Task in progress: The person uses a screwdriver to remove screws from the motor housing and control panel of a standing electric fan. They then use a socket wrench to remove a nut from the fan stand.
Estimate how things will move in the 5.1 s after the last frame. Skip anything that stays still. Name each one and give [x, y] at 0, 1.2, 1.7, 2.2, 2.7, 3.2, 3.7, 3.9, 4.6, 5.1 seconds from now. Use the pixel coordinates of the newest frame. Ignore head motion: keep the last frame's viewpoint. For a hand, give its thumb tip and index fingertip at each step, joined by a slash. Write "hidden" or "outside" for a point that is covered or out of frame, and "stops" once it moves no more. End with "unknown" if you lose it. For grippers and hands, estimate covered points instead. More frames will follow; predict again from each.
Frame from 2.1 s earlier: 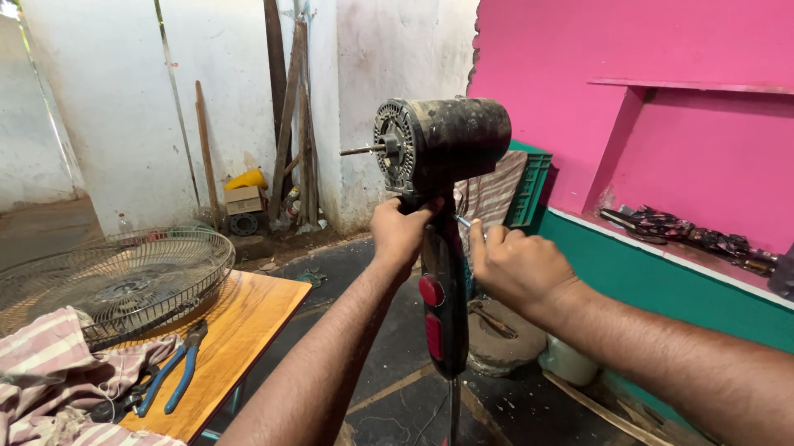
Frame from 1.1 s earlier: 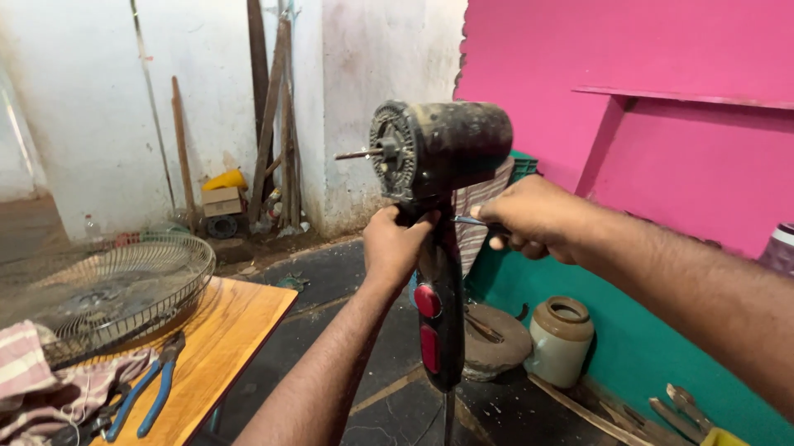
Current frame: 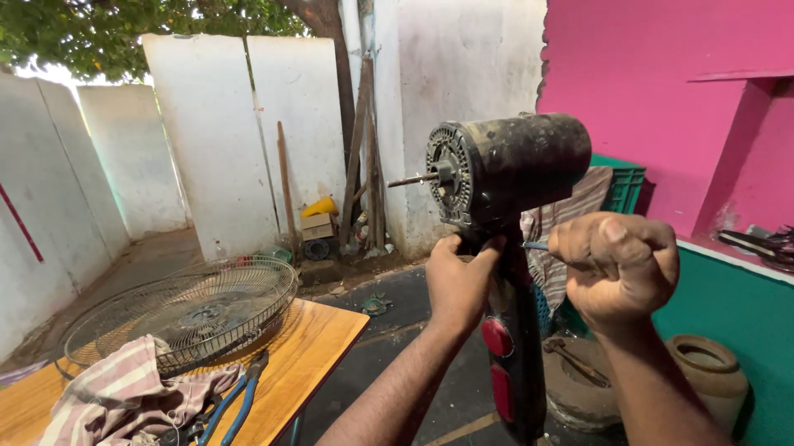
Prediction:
black and red standing fan: [511, 285] [512, 295] [506, 294] [508, 300] [512, 306] [511, 300] [512, 306] [513, 307] [514, 307] [506, 299]
black-handled socket driver: [546, 247] [555, 255] [539, 255] [569, 283] [579, 270] [568, 268] [557, 266] [553, 263] [571, 276] [612, 425]
left hand: [497, 242]/[486, 245] [500, 250]/[485, 256] [494, 249]/[480, 255] [494, 254]/[478, 258] [499, 257]/[483, 258] [493, 257]/[483, 257] [494, 261]/[488, 257] [496, 260]/[490, 256] [504, 256]/[488, 253] [547, 339]/[477, 297]
right hand: [619, 232]/[619, 279] [649, 223]/[650, 283] [665, 219]/[613, 265] [660, 274]/[607, 295] [574, 291]/[616, 286] [568, 290]/[614, 284] [555, 280]/[600, 291] [556, 273]/[591, 284] [578, 272]/[590, 307] [622, 422]/[591, 432]

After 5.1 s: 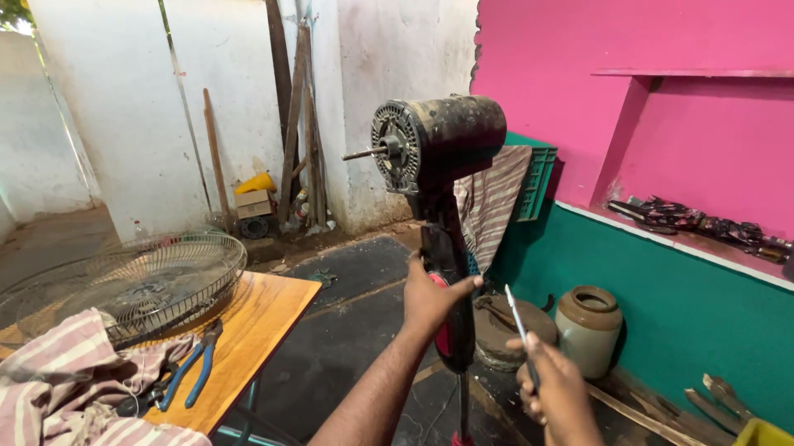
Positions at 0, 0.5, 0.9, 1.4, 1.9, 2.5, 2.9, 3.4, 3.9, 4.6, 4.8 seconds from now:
black-handled socket driver: [524, 341] [494, 405] [485, 413] [498, 382] [506, 336] [494, 308] [486, 316] [509, 323] [503, 322] stops
small metal socket: [509, 292] [491, 357] [484, 365] [489, 327] [464, 294] [452, 282] [448, 290] [473, 292] [465, 290] stops
left hand: [476, 279]/[420, 250] [466, 301]/[412, 265] [464, 303]/[408, 268] [468, 315]/[410, 266] [472, 333]/[431, 286] stops
right hand: [530, 337]/[508, 349] [484, 420]/[488, 394] [477, 426]/[487, 405] [488, 393]/[498, 369] [500, 345]/[501, 313] [491, 328]/[487, 302] [486, 330]/[484, 306] [506, 341]/[505, 313] [501, 341]/[498, 310] stops

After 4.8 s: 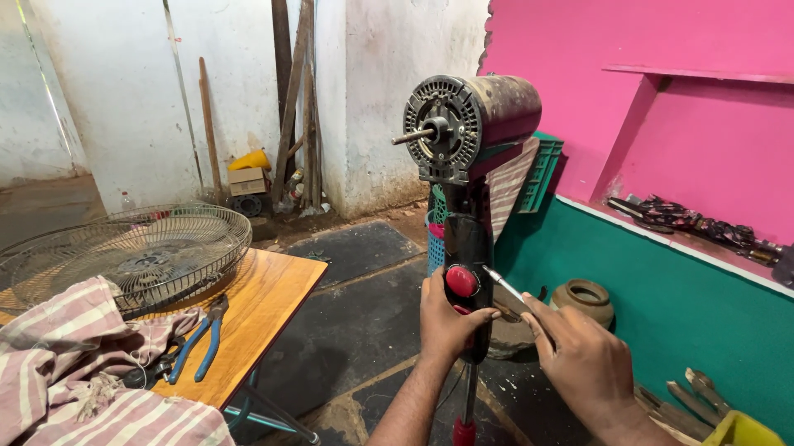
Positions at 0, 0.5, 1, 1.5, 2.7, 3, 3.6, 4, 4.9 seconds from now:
black and red standing fan: [468, 238] [468, 238] [466, 239] [465, 235] [463, 265] [465, 261] stops
black-handled socket driver: [528, 308] [530, 306] [529, 315] [524, 327] [547, 381] [522, 399] [506, 393] [502, 394] [497, 395]
small metal socket: [493, 274] [494, 273] [492, 285] [486, 304] [533, 334] [512, 351] [498, 351] stops
left hand: [498, 314]/[450, 268] [496, 315]/[450, 268] [497, 315]/[449, 268] [488, 311]/[447, 265] [490, 314]/[453, 272] [493, 314]/[455, 268] [493, 315]/[456, 274] [499, 317]/[461, 276] [461, 298]/[459, 280]
right hand: [526, 327]/[523, 294] [527, 326]/[525, 294] [533, 338]/[527, 307] [532, 346]/[520, 314] [545, 392]/[547, 375] [519, 413]/[526, 384] [504, 407]/[508, 381] [497, 405]/[502, 378] [492, 406]/[500, 382]

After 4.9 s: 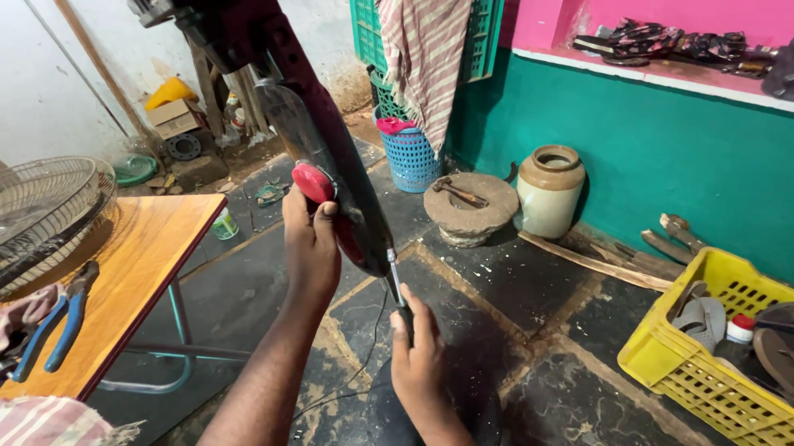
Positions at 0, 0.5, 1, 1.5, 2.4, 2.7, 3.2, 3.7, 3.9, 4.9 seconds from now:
black and red standing fan: [323, 151] [317, 150] [318, 149] [319, 150] [315, 147] [319, 148] [333, 153] [331, 149] [331, 148] [338, 137]
black-handled socket driver: [402, 305] [402, 317] [404, 322] [421, 327] [408, 347] [412, 346] [419, 343] [415, 334] [404, 337] [399, 337]
left hand: [326, 204]/[319, 182] [325, 203]/[312, 180] [323, 201]/[313, 179] [323, 200]/[313, 180] [397, 247]/[344, 204] [390, 259]/[367, 213] [358, 266]/[378, 185] [376, 235]/[362, 193] [388, 209]/[350, 195] [394, 220]/[380, 193]
right hand: [397, 318]/[403, 290] [392, 327]/[402, 310] [392, 330]/[398, 317] [412, 334]/[416, 325] [396, 353]/[397, 339] [397, 349]/[401, 343] [401, 341]/[408, 340] [402, 339]/[412, 328] [394, 338]/[402, 333] [390, 341]/[398, 331]

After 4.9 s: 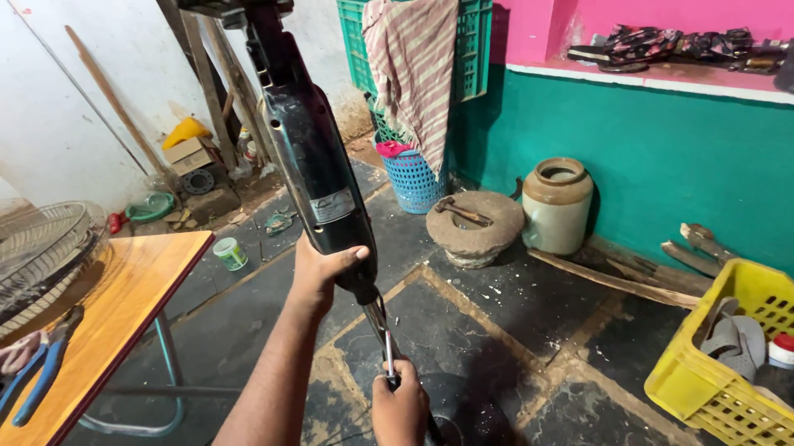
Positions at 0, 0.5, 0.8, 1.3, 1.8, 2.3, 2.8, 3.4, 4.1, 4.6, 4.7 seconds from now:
black and red standing fan: [316, 167] [311, 169] [312, 170] [313, 168] [331, 219] [352, 233] [368, 246] [317, 209] [191, 205] [162, 216] [78, 416]
black-handled socket driver: [392, 373] [391, 373] [391, 374] [388, 371] [386, 359] [400, 359] [401, 375] [388, 333] [398, 342] [412, 356] [416, 360]
left hand: [366, 251]/[356, 223] [363, 250]/[352, 225] [361, 256]/[360, 223] [362, 250]/[349, 223] [359, 252]/[350, 230] [361, 248]/[344, 222] [366, 248]/[351, 221] [360, 245]/[338, 222] [346, 249]/[326, 226] [318, 283]/[316, 259] [285, 307]/[292, 284]
right hand: [381, 378]/[391, 366] [380, 376]/[390, 364] [379, 378]/[389, 367] [379, 373]/[387, 362] [373, 367]/[382, 335] [393, 363]/[401, 338] [392, 371]/[404, 352] [389, 344]/[385, 318] [417, 337]/[400, 331] [423, 353]/[420, 342] [421, 351]/[419, 343]

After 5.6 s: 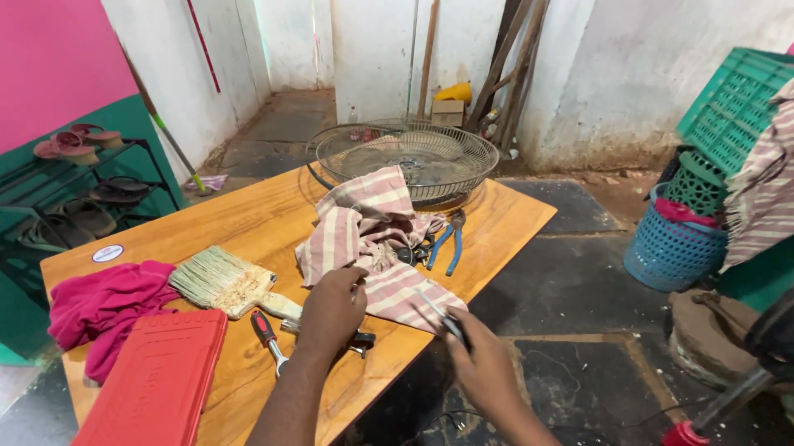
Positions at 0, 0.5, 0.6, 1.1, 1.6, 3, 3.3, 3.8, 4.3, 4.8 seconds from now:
black-handled socket driver: [449, 322] [400, 311] stops
clear-handled screwdriver: hidden hidden hidden [410, 274] [415, 290] [499, 317] [476, 323] [467, 314] [465, 315] [458, 315]
small metal socket: hidden hidden hidden [401, 263] [342, 241] [418, 289] [419, 289] [421, 290] [418, 288] [415, 286]
left hand: [359, 283]/[360, 270] [366, 275]/[366, 268] [368, 275]/[369, 267] [398, 288]/[398, 261] [346, 253]/[342, 245] [416, 300]/[421, 280] [417, 301]/[424, 279] [418, 302]/[425, 281] [413, 299]/[421, 277] [413, 297]/[419, 276]
right hand: [448, 338]/[451, 311] [422, 255]/[429, 246] [418, 255]/[427, 246] [409, 260]/[406, 277] [413, 274]/[406, 276] [462, 306]/[466, 299] [447, 310]/[445, 300] [440, 303]/[440, 294] [438, 303]/[438, 293] [433, 303]/[434, 291]

